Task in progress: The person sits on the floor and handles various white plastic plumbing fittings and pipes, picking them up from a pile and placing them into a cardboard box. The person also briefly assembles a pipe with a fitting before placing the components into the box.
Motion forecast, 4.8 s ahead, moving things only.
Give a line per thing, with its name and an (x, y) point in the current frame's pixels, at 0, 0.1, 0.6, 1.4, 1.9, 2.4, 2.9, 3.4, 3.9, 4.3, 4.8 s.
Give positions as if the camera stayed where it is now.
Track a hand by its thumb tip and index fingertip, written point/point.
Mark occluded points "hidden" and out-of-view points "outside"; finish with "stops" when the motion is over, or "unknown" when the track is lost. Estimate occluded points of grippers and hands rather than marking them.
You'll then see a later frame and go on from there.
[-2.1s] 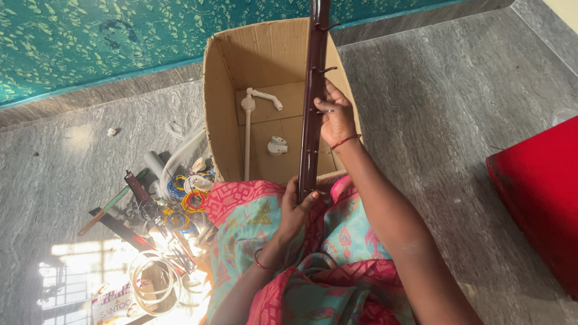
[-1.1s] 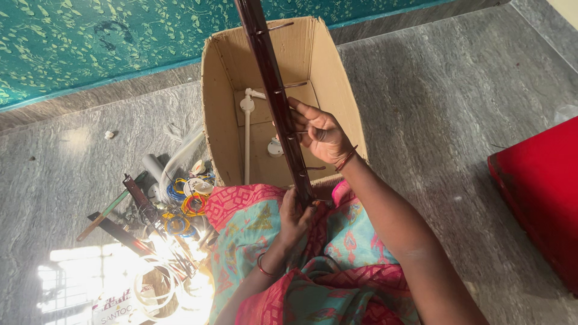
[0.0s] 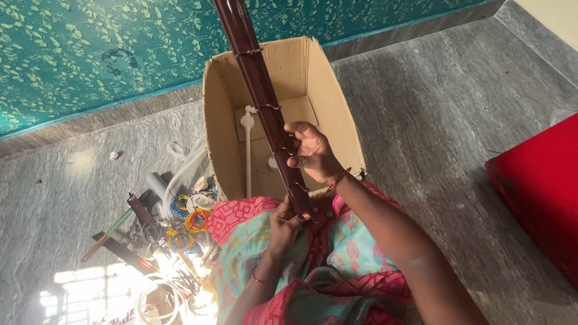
dark brown hook rail: (267, 104) (267, 103) (299, 101) (294, 100) (297, 132) (301, 123) (306, 136) (306, 136) (311, 136) (312, 135) (300, 151)
left hand: (309, 214)/(304, 192) (310, 216)/(306, 194) (301, 217)/(300, 188) (316, 166)/(310, 148) (318, 176)/(315, 166) (324, 192)/(311, 167) (317, 188)/(306, 164) (318, 187)/(307, 163) (315, 186)/(303, 164) (317, 185)/(305, 164) (312, 184)/(303, 171)
right hand: (290, 163)/(287, 128) (289, 161)/(289, 119) (299, 144)/(301, 115) (318, 114)/(316, 126) (305, 149)/(307, 146) (304, 143)/(304, 139) (316, 171)/(318, 166) (314, 175)/(307, 168) (338, 185)/(324, 177) (315, 168)/(314, 167) (294, 141)/(289, 138)

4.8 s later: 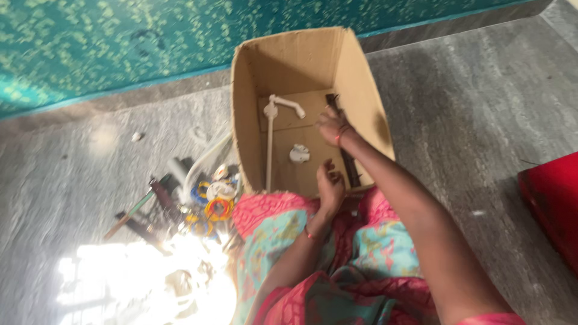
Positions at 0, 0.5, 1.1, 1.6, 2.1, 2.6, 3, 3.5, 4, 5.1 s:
silver metal pipe: hidden (234, 220) (234, 220) (234, 220) (246, 223) (251, 221) (259, 225) (257, 221) (208, 216) (280, 105)
left hand: (337, 174)/(330, 160) (275, 201)/(265, 193) (287, 231)/(283, 223) (235, 231)/(222, 232) (236, 237)/(234, 236) (255, 249)/(248, 247) (265, 247)/(255, 246) (264, 239)/(259, 244) (218, 248)/(214, 255) (210, 248)/(211, 254)
right hand: (322, 129)/(317, 125) (340, 145)/(332, 128) (343, 156)/(334, 138) (339, 158)/(329, 144) (334, 159)/(326, 145) (340, 162)/(331, 147) (341, 165)/(332, 150) (338, 163)/(329, 150) (311, 160)/(297, 145) (317, 125)/(325, 115)

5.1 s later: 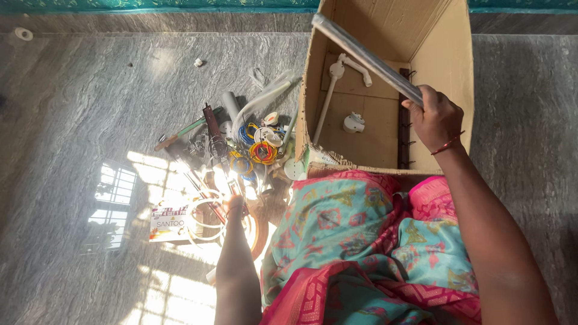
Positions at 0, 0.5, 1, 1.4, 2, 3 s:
silver metal pipe: (375, 65) (371, 71) (382, 72) (376, 90) stops
dark brown hook rail: (222, 153) (222, 155) (225, 159) (204, 158) (207, 152) (225, 133)
left hand: (241, 192)/(241, 198) (235, 185)/(235, 189) (226, 184)/(226, 187) (221, 186)/(218, 193) (223, 189)/(228, 194) (216, 192)/(222, 196)

